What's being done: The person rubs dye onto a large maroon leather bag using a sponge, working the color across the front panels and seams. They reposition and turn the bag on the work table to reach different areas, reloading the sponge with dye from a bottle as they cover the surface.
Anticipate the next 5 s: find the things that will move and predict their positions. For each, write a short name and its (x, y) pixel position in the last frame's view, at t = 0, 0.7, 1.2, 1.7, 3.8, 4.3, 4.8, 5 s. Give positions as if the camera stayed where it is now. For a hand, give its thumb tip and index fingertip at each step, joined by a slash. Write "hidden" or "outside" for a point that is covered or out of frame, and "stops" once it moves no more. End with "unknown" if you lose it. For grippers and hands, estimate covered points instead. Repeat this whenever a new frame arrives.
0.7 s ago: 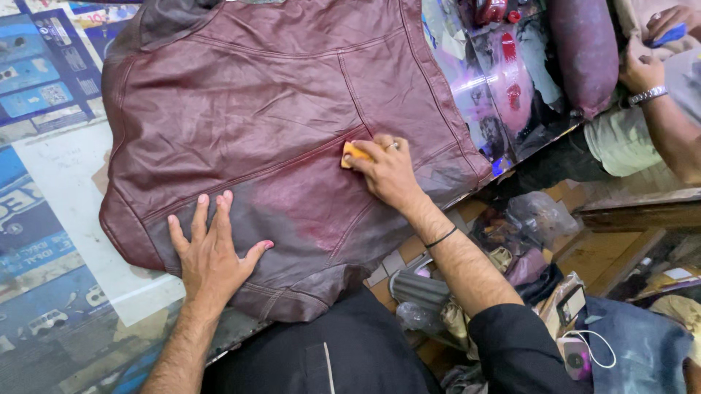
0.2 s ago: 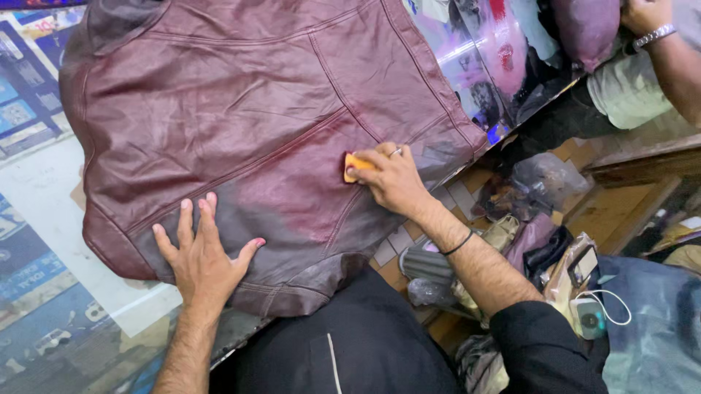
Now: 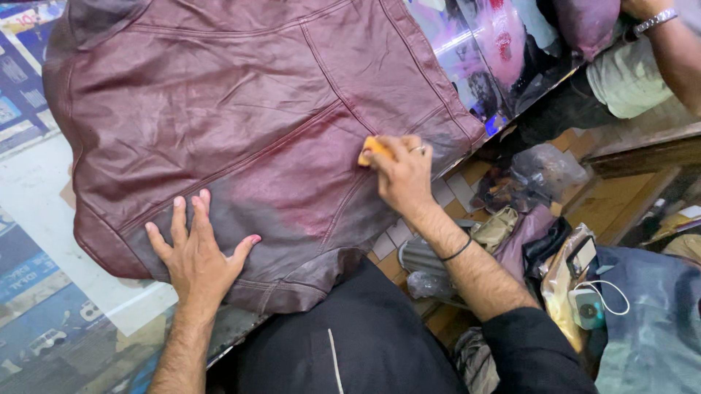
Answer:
orange dye sponge: (373, 151) (380, 131) (329, 138) (281, 197) (505, 35) (453, 82) (280, 178) (230, 188)
left hand: (258, 242)/(196, 197) (258, 241)/(198, 198) (266, 244)/(216, 213) (279, 253)/(206, 236) unknown
right hand: (380, 165)/(369, 155) (374, 151)/(363, 145) (340, 145)/(323, 142) (300, 184)/(288, 188) (515, 43)/(512, 31) (471, 80)/(457, 71) (300, 183)/(288, 163) (256, 192)/(232, 182)

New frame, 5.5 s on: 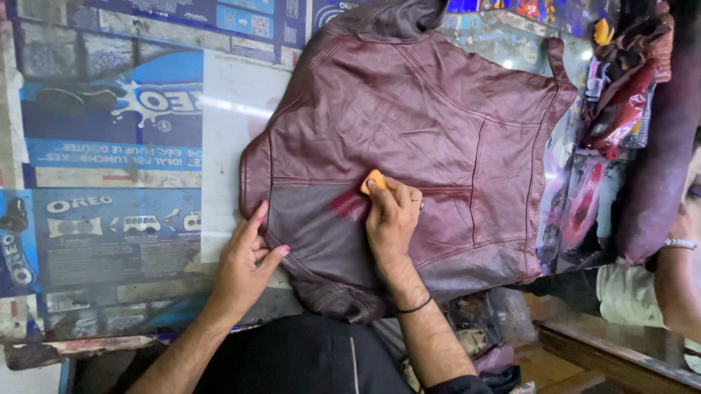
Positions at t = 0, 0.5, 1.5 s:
orange dye sponge: (373, 182) (329, 208) (297, 204)
left hand: (285, 249)/(264, 201) (290, 242)/(267, 203) (265, 198)/(264, 160)
right hand: (356, 203)/(350, 189) (348, 220)/(341, 207) (316, 205)/(308, 195)

